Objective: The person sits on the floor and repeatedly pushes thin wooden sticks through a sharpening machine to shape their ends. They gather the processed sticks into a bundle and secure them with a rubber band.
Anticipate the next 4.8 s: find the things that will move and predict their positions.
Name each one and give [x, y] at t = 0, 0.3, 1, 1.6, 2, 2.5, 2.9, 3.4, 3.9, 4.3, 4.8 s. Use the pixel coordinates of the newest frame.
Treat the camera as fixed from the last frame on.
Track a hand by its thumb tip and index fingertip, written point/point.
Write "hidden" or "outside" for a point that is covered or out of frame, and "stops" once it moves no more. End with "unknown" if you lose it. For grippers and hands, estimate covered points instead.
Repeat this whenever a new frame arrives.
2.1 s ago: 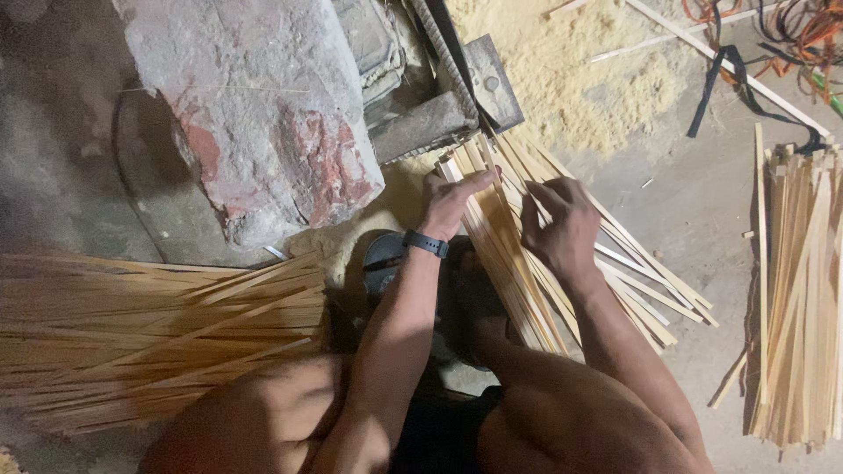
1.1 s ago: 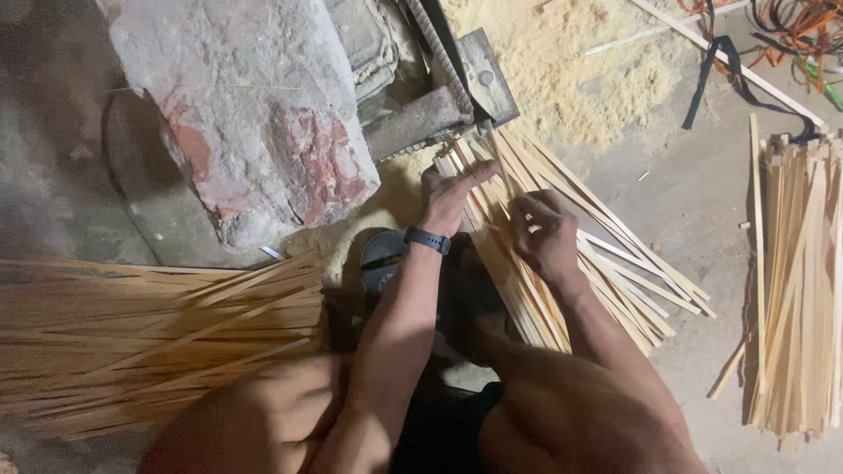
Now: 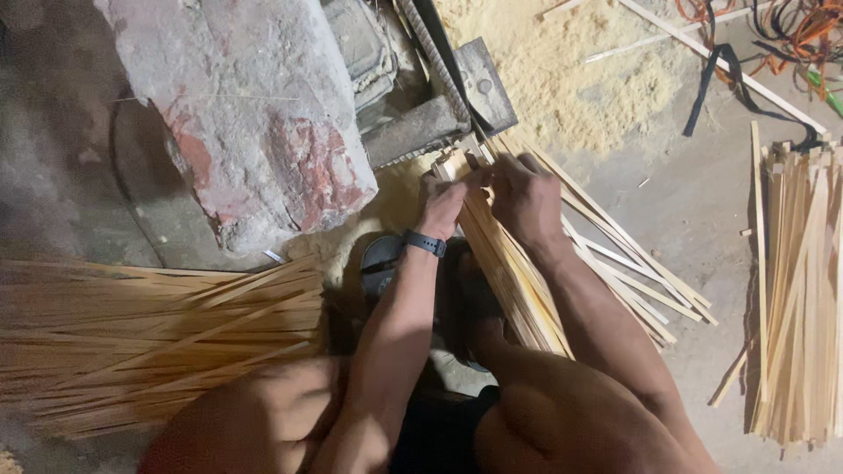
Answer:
left hand: [475, 176]/[470, 178] [487, 181]/[491, 172] [490, 186]/[487, 175] [478, 182]/[485, 171] [478, 185]/[478, 182] [490, 181]/[490, 172] [469, 184]/[453, 172] [483, 176]/[485, 169] [493, 181]/[491, 188] [481, 182]/[459, 173] [484, 182]/[488, 175]
right hand: [498, 172]/[492, 170] [516, 200]/[511, 195] [521, 220]/[518, 208] [508, 175]/[507, 174] [526, 189]/[524, 187] [535, 217]/[543, 197] [498, 168]/[499, 171] [515, 184]/[512, 177] [526, 212]/[530, 194] [481, 166]/[491, 175] [526, 197]/[524, 189]

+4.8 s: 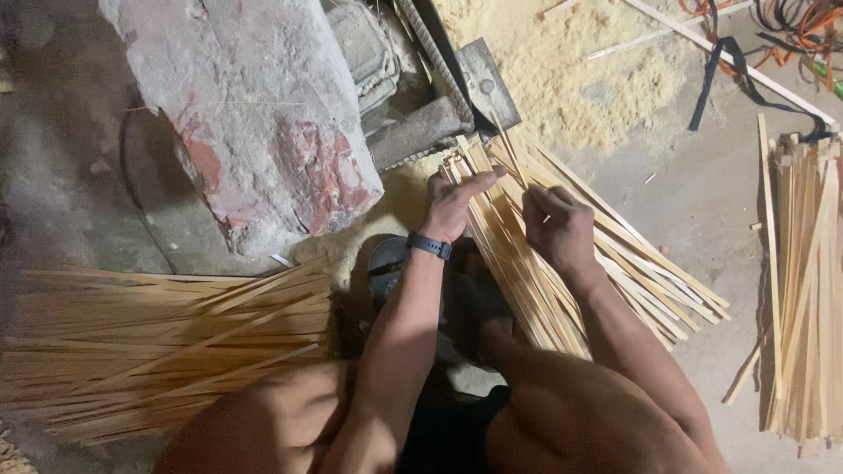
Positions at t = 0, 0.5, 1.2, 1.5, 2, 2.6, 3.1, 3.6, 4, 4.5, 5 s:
left hand: [489, 181]/[492, 174] [478, 179]/[478, 176] [481, 177]/[479, 174] [489, 178]/[489, 171] [482, 182]/[494, 173] [481, 183]/[484, 178] [480, 179]/[483, 178] [477, 176]/[485, 169] [474, 181]/[472, 176] [490, 183]/[488, 169] [475, 184]/[477, 173]
right hand: [531, 195]/[529, 186] [497, 167]/[498, 173] [496, 165]/[495, 167] [528, 218]/[535, 197] [512, 181]/[507, 181] [536, 202]/[534, 194] [511, 175]/[502, 162] [551, 199]/[546, 189] [503, 160]/[502, 169] [534, 213]/[536, 197] [500, 158]/[498, 164]

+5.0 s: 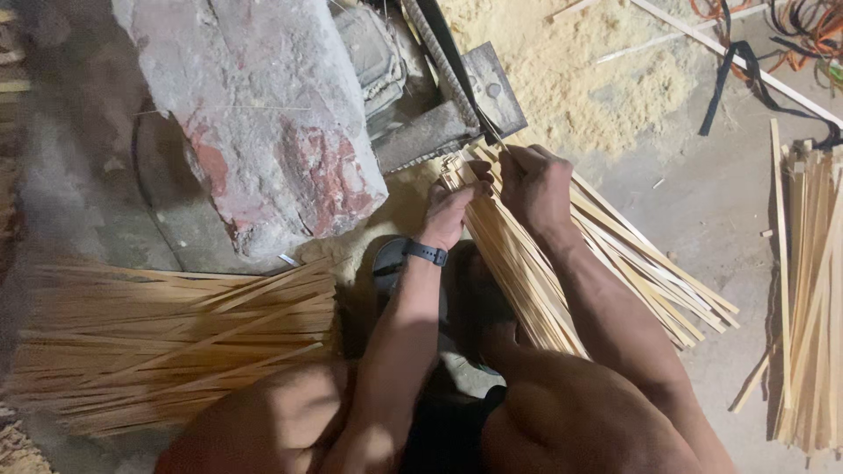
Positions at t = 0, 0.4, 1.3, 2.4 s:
left hand: [481, 187]/[483, 175] [494, 188]/[492, 183] [497, 184]/[494, 171] [484, 183]/[448, 175]
right hand: [506, 160]/[504, 167] [527, 227]/[532, 212] [536, 215]/[534, 204] [509, 167]/[507, 166]

